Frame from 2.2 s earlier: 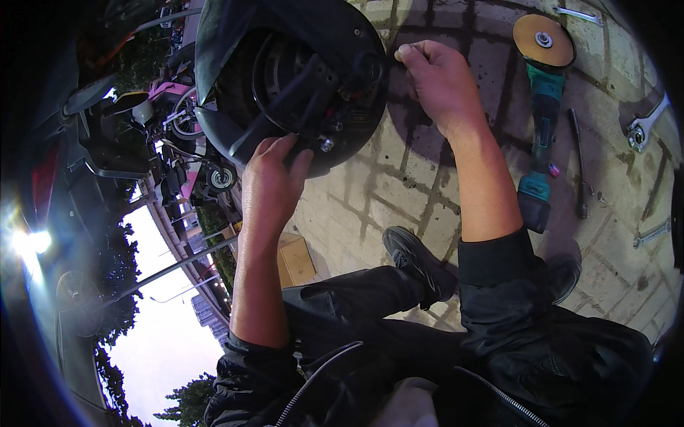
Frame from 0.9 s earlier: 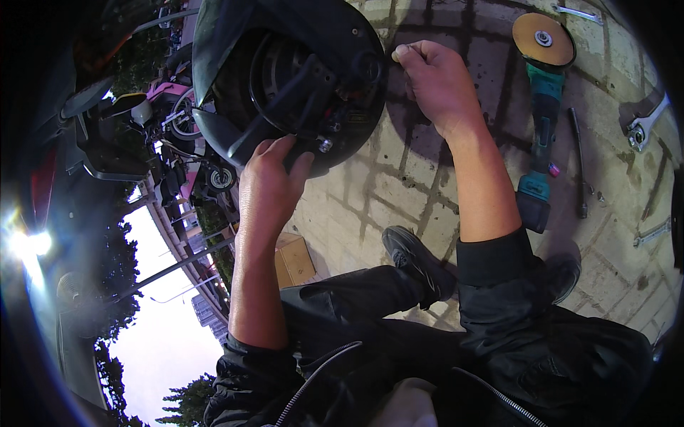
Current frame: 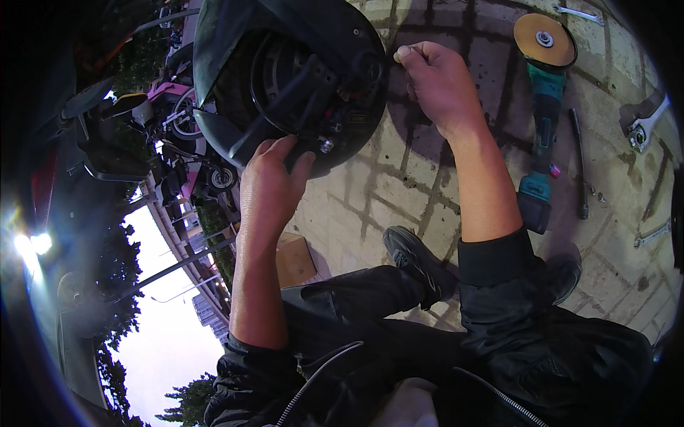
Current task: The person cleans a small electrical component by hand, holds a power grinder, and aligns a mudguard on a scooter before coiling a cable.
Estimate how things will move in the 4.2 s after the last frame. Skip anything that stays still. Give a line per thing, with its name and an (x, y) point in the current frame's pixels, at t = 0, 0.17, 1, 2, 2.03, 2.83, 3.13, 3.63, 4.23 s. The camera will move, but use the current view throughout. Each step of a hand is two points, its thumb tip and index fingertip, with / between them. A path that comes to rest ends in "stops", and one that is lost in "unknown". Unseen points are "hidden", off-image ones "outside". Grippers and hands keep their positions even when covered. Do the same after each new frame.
small thin metal component: (395, 57) (396, 56) (382, 50) (386, 50) (388, 50) (386, 50) (387, 49) (381, 45) (371, 38)
right hand: (401, 51)/(400, 66) (402, 49)/(402, 65) (379, 62)/(376, 68) (383, 60)/(382, 68) (383, 60)/(382, 68) (383, 60)/(382, 69) (383, 59)/(383, 68) (387, 76)/(388, 72) (373, 35)/(378, 50)

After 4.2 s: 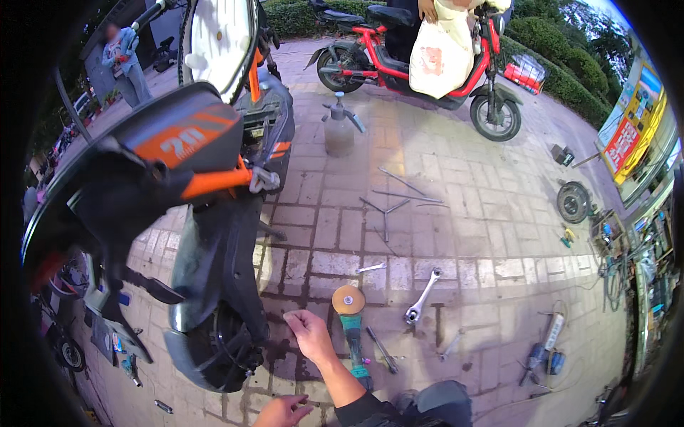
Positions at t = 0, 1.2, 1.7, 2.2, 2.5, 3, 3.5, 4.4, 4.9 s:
small thin metal component: (284, 315) hidden (626, 346) (616, 369) (610, 381) hidden hidden (649, 263) hidden
left hand: (308, 409)/(305, 398) (282, 398)/(266, 415) (500, 214)/(487, 231) (530, 183)/(524, 186) (582, 214)/(578, 214) (612, 185)/(610, 185) (639, 222)/(638, 221) unknown
right hand: (288, 315)/(285, 321) (606, 404)/(606, 394) (629, 344)/(624, 345) (626, 367)/(619, 374) (612, 380)/(607, 385) (632, 363)/(627, 368) (641, 356)/(638, 356) (647, 285)/(645, 283) (651, 316)/(648, 316)

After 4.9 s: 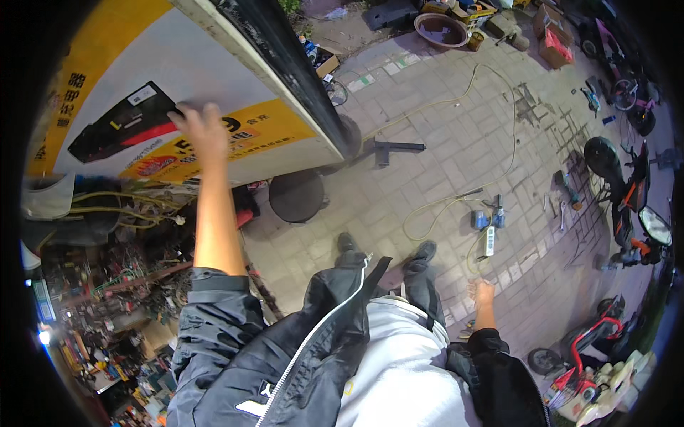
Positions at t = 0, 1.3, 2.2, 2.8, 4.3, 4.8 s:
door with yellow battery poster: (187, 112) (174, 120) stops
long yellow power cable: (449, 101) (449, 101) (190, 211) (221, 198) (229, 124) (259, 118)
left hand: (208, 110)/(179, 107) (219, 217)/(215, 219) (183, 208)/(188, 208) (210, 223)/(217, 214) (214, 224)/(215, 223) (212, 222)/(206, 223)
right hand: (473, 281)/(470, 282) (379, 270)/(376, 271) (221, 205)/(216, 184) (220, 186)/(229, 194) (281, 111)/(282, 114) unknown

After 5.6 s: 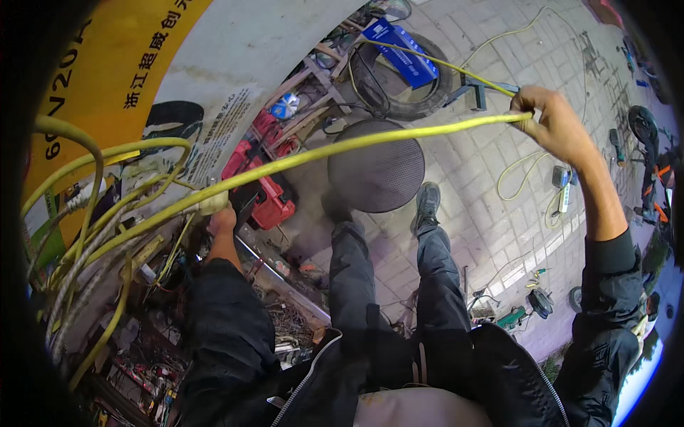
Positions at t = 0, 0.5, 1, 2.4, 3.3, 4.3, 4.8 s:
long yellow power cable: (497, 120) (456, 162) (459, 191) (358, 398) hidden hidden hidden
left hand: (228, 202)/(219, 203) (281, 220)/(274, 218) (312, 188)/(304, 192) (484, 318)/(508, 289) unknown
right hand: (515, 115)/(520, 107) (463, 163)/(467, 154) (458, 181)/(462, 175) outside/(588, 425) unknown

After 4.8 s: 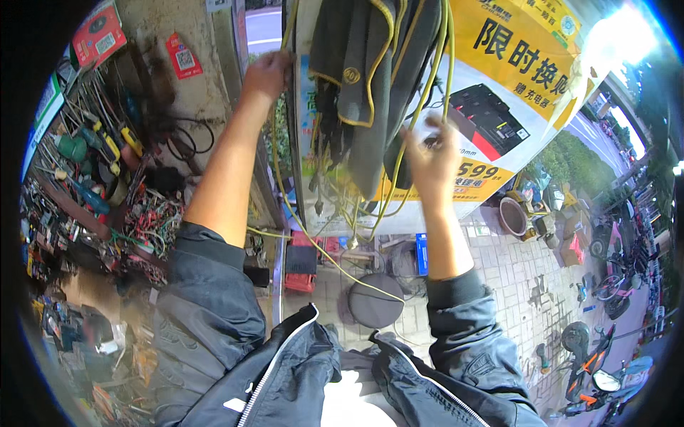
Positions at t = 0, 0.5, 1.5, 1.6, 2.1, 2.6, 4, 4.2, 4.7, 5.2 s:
long yellow power cable: (280, 160) (463, 133) (416, 307) (418, 311) (478, 208) (435, 141) (529, 339) (542, 358) (582, 344) (568, 361)
white power strip: (484, 384) (484, 384) (484, 384) hidden hidden hidden (498, 392) (505, 393) (500, 387) (500, 387)
left hand: (290, 52)/(299, 62) (280, 36)/(288, 46) (263, 188)/(275, 192) (262, 182)/(270, 186) (456, 285)/(458, 274) outside (474, 323)/(463, 317) (538, 361)/(533, 363) (579, 348)/(575, 357) (607, 299)/(606, 304)
right hand: (412, 126)/(431, 117) (468, 93)/(467, 99) (486, 356)/(489, 355) (507, 359)/(507, 361) (527, 162)/(523, 166) outside (532, 347)/(535, 345) (556, 331)/(558, 326) (573, 370)/(571, 375) (530, 413)/(525, 410)

